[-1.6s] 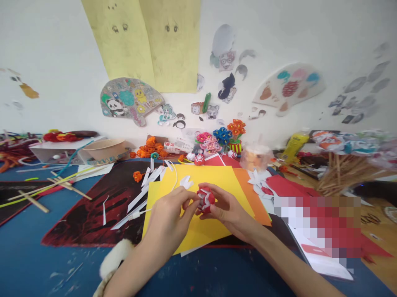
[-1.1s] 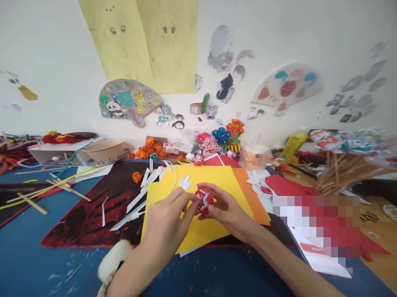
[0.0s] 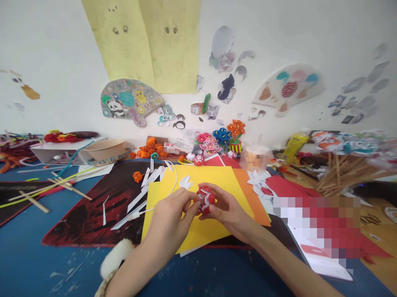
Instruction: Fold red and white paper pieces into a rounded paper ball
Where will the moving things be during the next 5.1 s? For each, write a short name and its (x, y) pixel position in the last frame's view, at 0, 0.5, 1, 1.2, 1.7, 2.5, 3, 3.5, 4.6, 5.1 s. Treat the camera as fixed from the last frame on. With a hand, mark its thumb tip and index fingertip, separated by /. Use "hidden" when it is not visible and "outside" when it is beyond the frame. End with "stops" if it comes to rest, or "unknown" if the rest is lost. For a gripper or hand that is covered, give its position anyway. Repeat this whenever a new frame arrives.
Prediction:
left hand: (197, 201)/(200, 205) (198, 204)/(198, 207) (194, 198)/(196, 204) (195, 199)/(197, 203) (197, 200)/(196, 205) (199, 197)/(197, 206) (203, 201)/(200, 208) (204, 202)/(200, 209) (197, 203)/(196, 210) (192, 210)/(191, 220)
right hand: (208, 208)/(200, 188) (209, 206)/(200, 187) (213, 200)/(202, 186) (212, 204)/(204, 185) (209, 210)/(203, 188) (213, 208)/(207, 189) (212, 208)/(206, 191) (212, 209)/(206, 192) (208, 214)/(205, 194) (207, 220)/(203, 197)

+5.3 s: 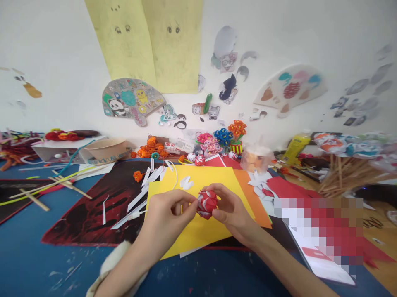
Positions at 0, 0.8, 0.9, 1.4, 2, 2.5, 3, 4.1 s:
red and white paper ball: (207, 204) (208, 205) (208, 204) (208, 204) (205, 204) (208, 207) (209, 207) (213, 216)
left hand: (198, 204)/(197, 212) (206, 203)/(202, 211) (206, 204)/(202, 212) (204, 204)/(202, 212) (200, 199)/(198, 208) (196, 204)/(198, 208) (197, 204)/(199, 206) (201, 218)/(205, 220)
right hand: (212, 214)/(208, 193) (217, 212)/(208, 193) (217, 212)/(208, 193) (214, 213)/(208, 194) (213, 204)/(205, 191) (217, 201)/(201, 191) (217, 192)/(196, 198) (219, 193)/(193, 213)

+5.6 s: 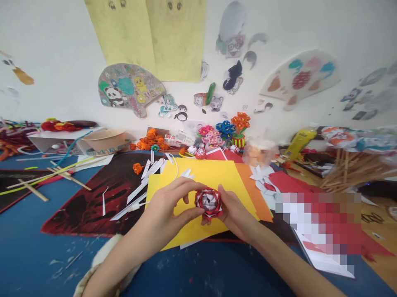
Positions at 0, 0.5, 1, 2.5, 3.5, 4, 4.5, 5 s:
red and white paper ball: (208, 203) (210, 194) (210, 199) (210, 199) (208, 206) (207, 206) (208, 206) (205, 193)
left hand: (202, 208)/(208, 192) (204, 199)/(200, 184) (198, 201)/(202, 204) (199, 207)/(208, 205) (203, 211)/(204, 216) (204, 212)/(201, 220) (197, 211)/(199, 217) (198, 198)/(196, 175)
right hand: (220, 185)/(199, 206) (221, 195)/(201, 186) (220, 203)/(199, 185) (220, 203)/(197, 187) (218, 210)/(195, 199) (220, 204)/(194, 198) (218, 198)/(196, 191) (216, 207)/(208, 170)

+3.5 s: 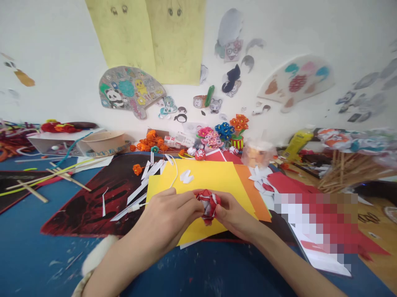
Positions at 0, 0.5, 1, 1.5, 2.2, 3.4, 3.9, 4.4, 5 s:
red and white paper ball: (208, 205) (206, 205) (207, 205) (205, 193) (201, 192) (203, 194) (201, 194) (205, 198) (205, 204)
left hand: (202, 210)/(204, 215) (204, 211)/(201, 219) (197, 210)/(199, 216) (198, 198)/(196, 176) (201, 207)/(201, 176) (208, 208)/(204, 186) (198, 203)/(202, 184) (199, 195)/(199, 192) (199, 199)/(195, 199)
right hand: (218, 209)/(194, 199) (219, 204)/(194, 198) (217, 198)/(195, 191) (215, 206)/(207, 171) (212, 189)/(200, 180) (206, 214)/(204, 185) (210, 207)/(199, 179) (206, 197)/(198, 184) (203, 211)/(194, 187)

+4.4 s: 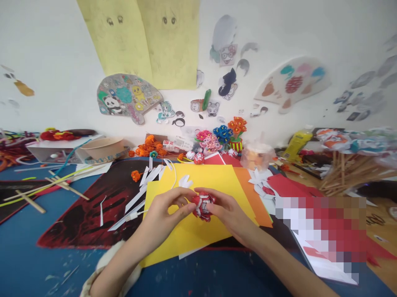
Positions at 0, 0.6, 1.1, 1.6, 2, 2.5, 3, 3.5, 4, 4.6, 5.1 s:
red and white paper ball: (203, 205) (203, 212) (203, 212) (205, 197) (204, 204) (204, 204) (204, 203) (205, 201) (205, 202) (203, 203) (202, 200)
left hand: (197, 203)/(197, 199) (197, 207)/(194, 207) (197, 206)/(192, 209) (200, 204)/(194, 197) (201, 201)/(198, 204) (200, 201)/(196, 207) (200, 201)/(197, 204) (206, 212)/(199, 211) (206, 214)/(199, 214) (195, 206)/(193, 208) (197, 209)/(194, 209)
right hand: (204, 205)/(196, 191) (201, 220)/(192, 194) (202, 220)/(193, 193) (207, 199)/(203, 185) (205, 206)/(200, 188) (207, 207)/(200, 190) (207, 206)/(202, 190) (208, 203)/(204, 188) (210, 203)/(204, 189) (206, 208)/(204, 186) (206, 219)/(199, 185)

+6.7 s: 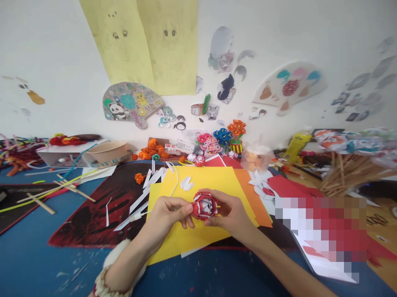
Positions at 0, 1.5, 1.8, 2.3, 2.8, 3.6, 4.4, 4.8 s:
left hand: (199, 206)/(196, 222) (195, 212)/(196, 205) (192, 207)/(195, 201) (201, 216)/(200, 191) (198, 213)/(202, 192) (201, 215)/(199, 192) (202, 206)/(200, 194) (201, 206)/(198, 194)
right hand: (204, 225)/(198, 195) (202, 224)/(200, 192) (204, 224)/(204, 185) (202, 222)/(205, 192) (203, 220)/(200, 189) (206, 202)/(201, 187) (202, 209)/(201, 192) (202, 210)/(200, 192)

